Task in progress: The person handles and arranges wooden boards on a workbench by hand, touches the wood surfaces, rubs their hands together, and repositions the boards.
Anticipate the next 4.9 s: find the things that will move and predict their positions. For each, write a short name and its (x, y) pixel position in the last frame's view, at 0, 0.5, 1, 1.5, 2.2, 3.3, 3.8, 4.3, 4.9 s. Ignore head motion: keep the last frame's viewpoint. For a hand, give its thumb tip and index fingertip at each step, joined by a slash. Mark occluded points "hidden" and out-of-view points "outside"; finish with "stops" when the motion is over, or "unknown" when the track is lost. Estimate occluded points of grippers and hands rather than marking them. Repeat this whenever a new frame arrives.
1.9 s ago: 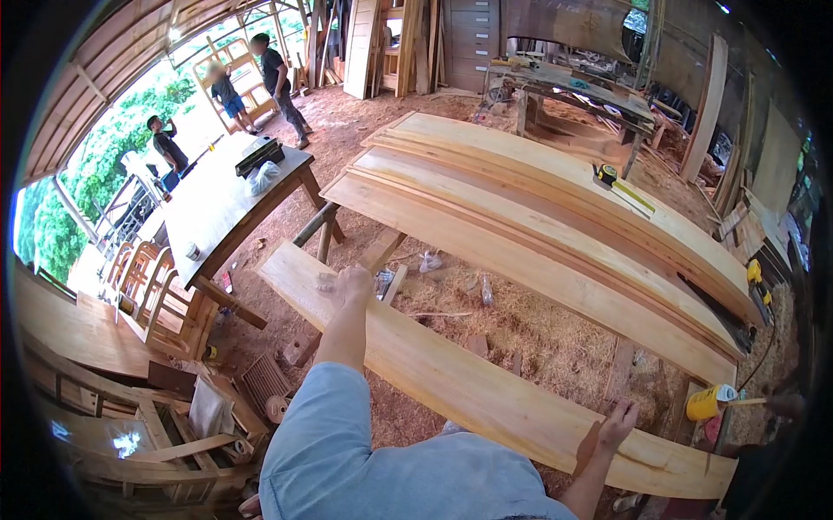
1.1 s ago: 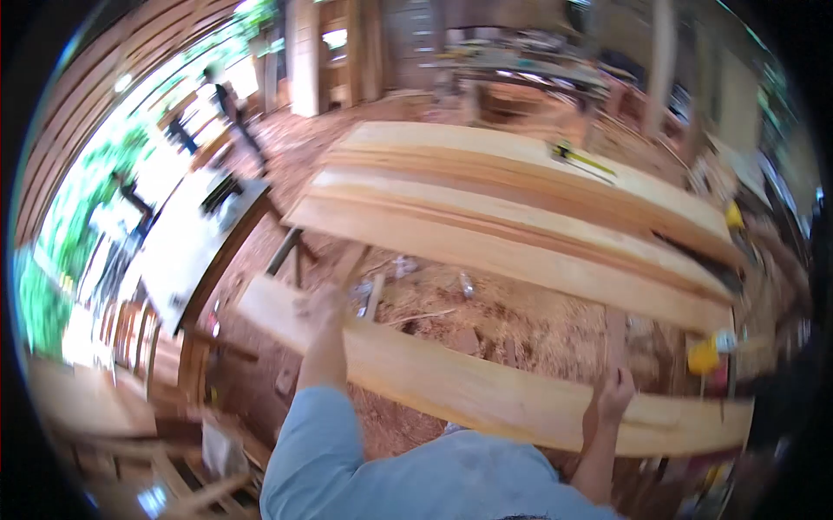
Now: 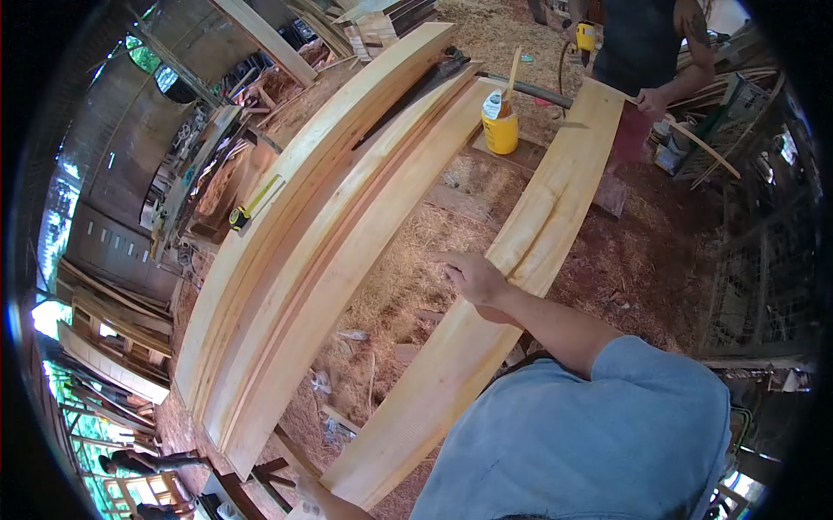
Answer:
left hand: (300, 449)/(295, 450) (296, 443)/(291, 443) (307, 473)/(309, 471) (298, 476)/(307, 477) stops
right hand: (446, 264)/(445, 265) (444, 271)/(447, 271) (439, 275)/(437, 270) (440, 276)/(444, 270) (440, 279)/(445, 275) (439, 278)/(445, 274) (440, 276)/(449, 273) (439, 279)/(443, 273) (430, 331)/(433, 321)

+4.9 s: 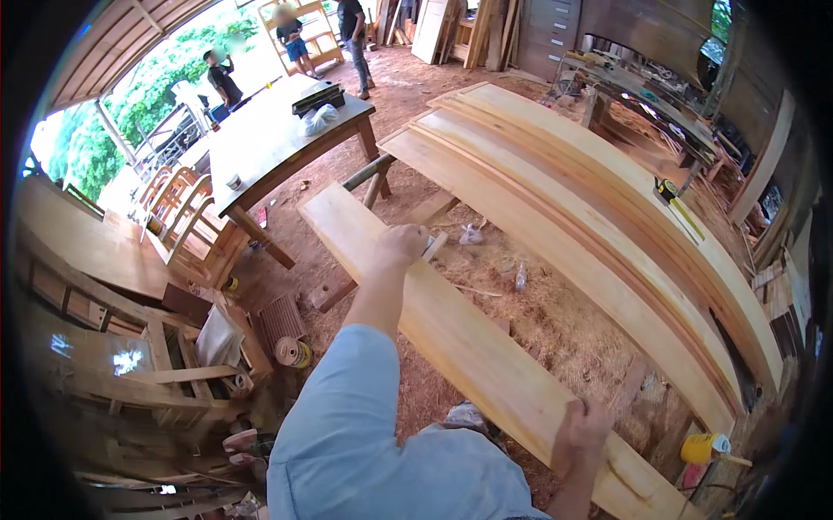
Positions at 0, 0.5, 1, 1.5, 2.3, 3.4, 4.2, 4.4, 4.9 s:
left hand: (423, 226)/(416, 235) (429, 228)/(421, 239) (428, 227)/(419, 235) (455, 239)/(437, 251) (455, 246)/(436, 247) (451, 240)/(435, 240) (395, 70)/(374, 52) (385, 47)/(377, 54) (445, 53)/(424, 53)
right hand: (583, 399)/(587, 399) (537, 373)/(543, 373) (537, 376)/(541, 382) (537, 375)/(545, 382) (547, 348)/(545, 345) (566, 332)/(565, 329) (571, 322)/(567, 317) (580, 326)/(577, 321) (566, 333)/(564, 327)

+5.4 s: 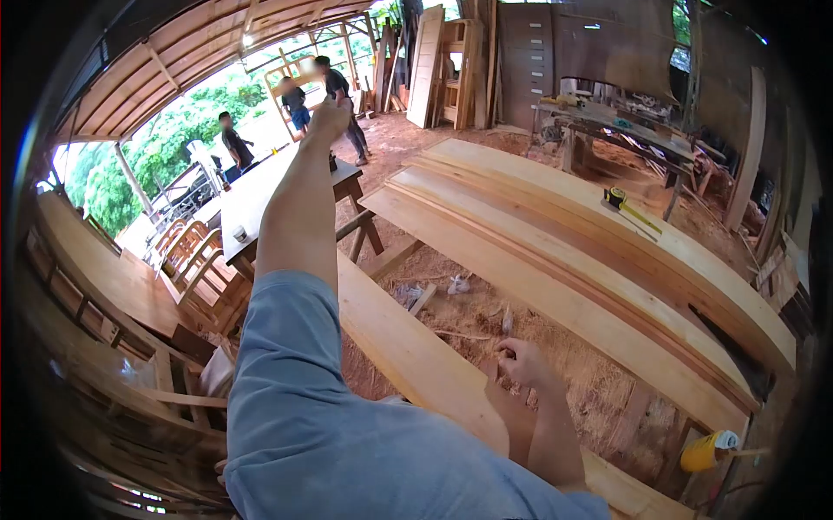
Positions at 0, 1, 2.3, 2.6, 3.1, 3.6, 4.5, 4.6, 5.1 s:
left hand: (343, 94)/(333, 106) (394, 115)/(386, 112) (445, 315)/(439, 320) (450, 315)/(438, 322) (456, 316)/(438, 322) (457, 322)/(435, 327) stops
right hand: (503, 353)/(501, 346) (494, 367)/(499, 364) (500, 360)/(504, 360) (511, 368)/(508, 364) (500, 367)/(505, 360) (510, 360)/(505, 349) (530, 331)/(524, 327) stops

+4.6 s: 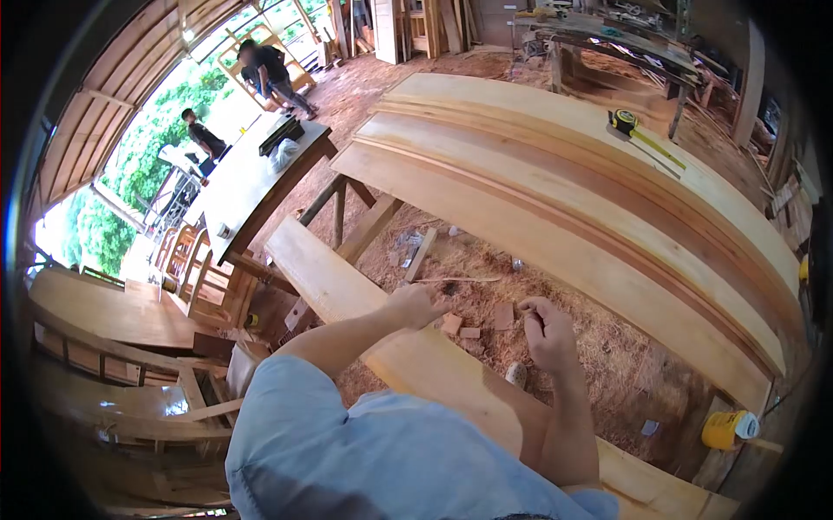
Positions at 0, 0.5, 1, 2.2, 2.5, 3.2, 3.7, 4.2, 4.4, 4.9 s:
left hand: (450, 303)/(428, 302) (450, 302)/(427, 303) (452, 303)/(429, 304) (434, 292)/(419, 276) (434, 290)/(417, 295) (430, 297)/(411, 295) (411, 306)/(416, 281) (434, 301)/(419, 278) (436, 303)/(420, 284) (441, 294)/(422, 291)
right hand: (531, 313)/(525, 305) (530, 314)/(522, 305) (535, 310)/(535, 291) (552, 305)/(551, 305) (544, 303)/(546, 303) (527, 305)/(532, 304) (528, 313)/(532, 310) stops

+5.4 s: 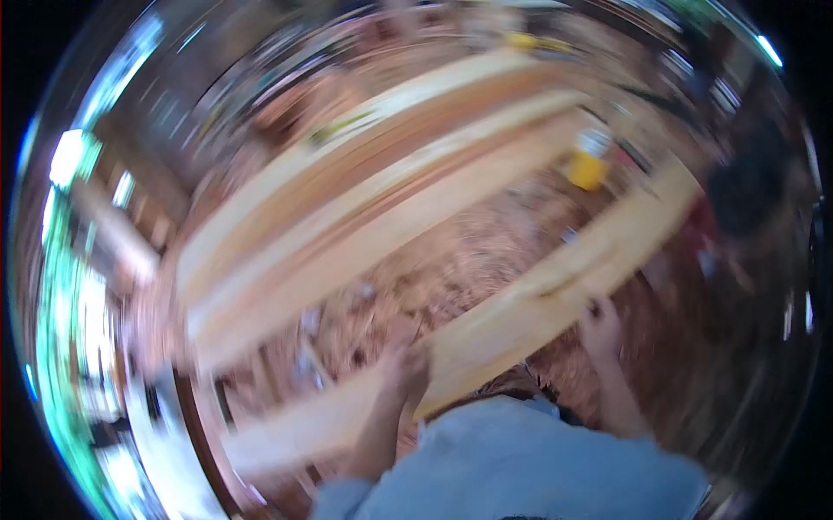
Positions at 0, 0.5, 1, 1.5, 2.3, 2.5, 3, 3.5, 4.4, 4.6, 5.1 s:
long pale wooden board with a dark streak: (482, 341) (422, 340) (498, 317) (508, 347) (272, 368) (285, 425) (362, 421) (446, 392) (473, 348) (435, 369) (420, 332)
left hand: (423, 347)/(418, 344) (445, 333)/(437, 335) (473, 364)/(452, 383) (501, 404)/(472, 415) (338, 495)/(342, 484) outside/(318, 486) unknown
right hand: (584, 306)/(589, 295) (560, 298)/(546, 297) (595, 323)/(570, 319) (604, 336)/(579, 330) (468, 474)/(430, 457) (459, 472)/(435, 449) (517, 412)/(512, 398) (567, 382)/(572, 360) (541, 294)/(545, 282) (532, 301)/(532, 282) (526, 275)/(531, 265)

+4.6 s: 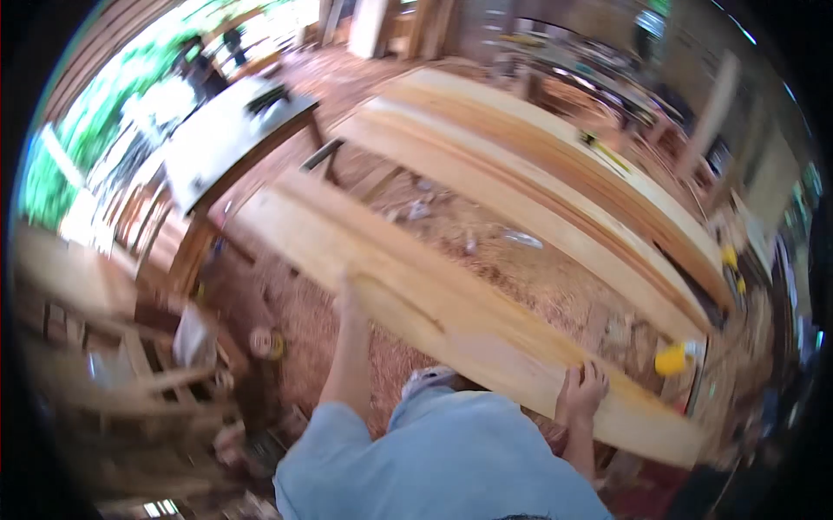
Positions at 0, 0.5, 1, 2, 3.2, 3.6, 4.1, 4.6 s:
long pale wooden board with a dark streak: (449, 331) (468, 313) (440, 286) (368, 236) (395, 257) (391, 258) (397, 258) (405, 262)
left hand: (346, 267)/(353, 279) (368, 253)/(370, 263) (391, 259)/(392, 271) (275, 199)/(273, 188) (269, 208)/(262, 211) (288, 186)/(283, 190) (290, 184)/(289, 185) (261, 214)/(257, 217)
right hand: (573, 367)/(585, 359) (586, 352)/(593, 354) (532, 315)/(554, 303) (426, 226)/(441, 220) (431, 231)/(440, 235) (428, 229)/(436, 232) (430, 229)/(439, 233) (436, 233)/(447, 237)

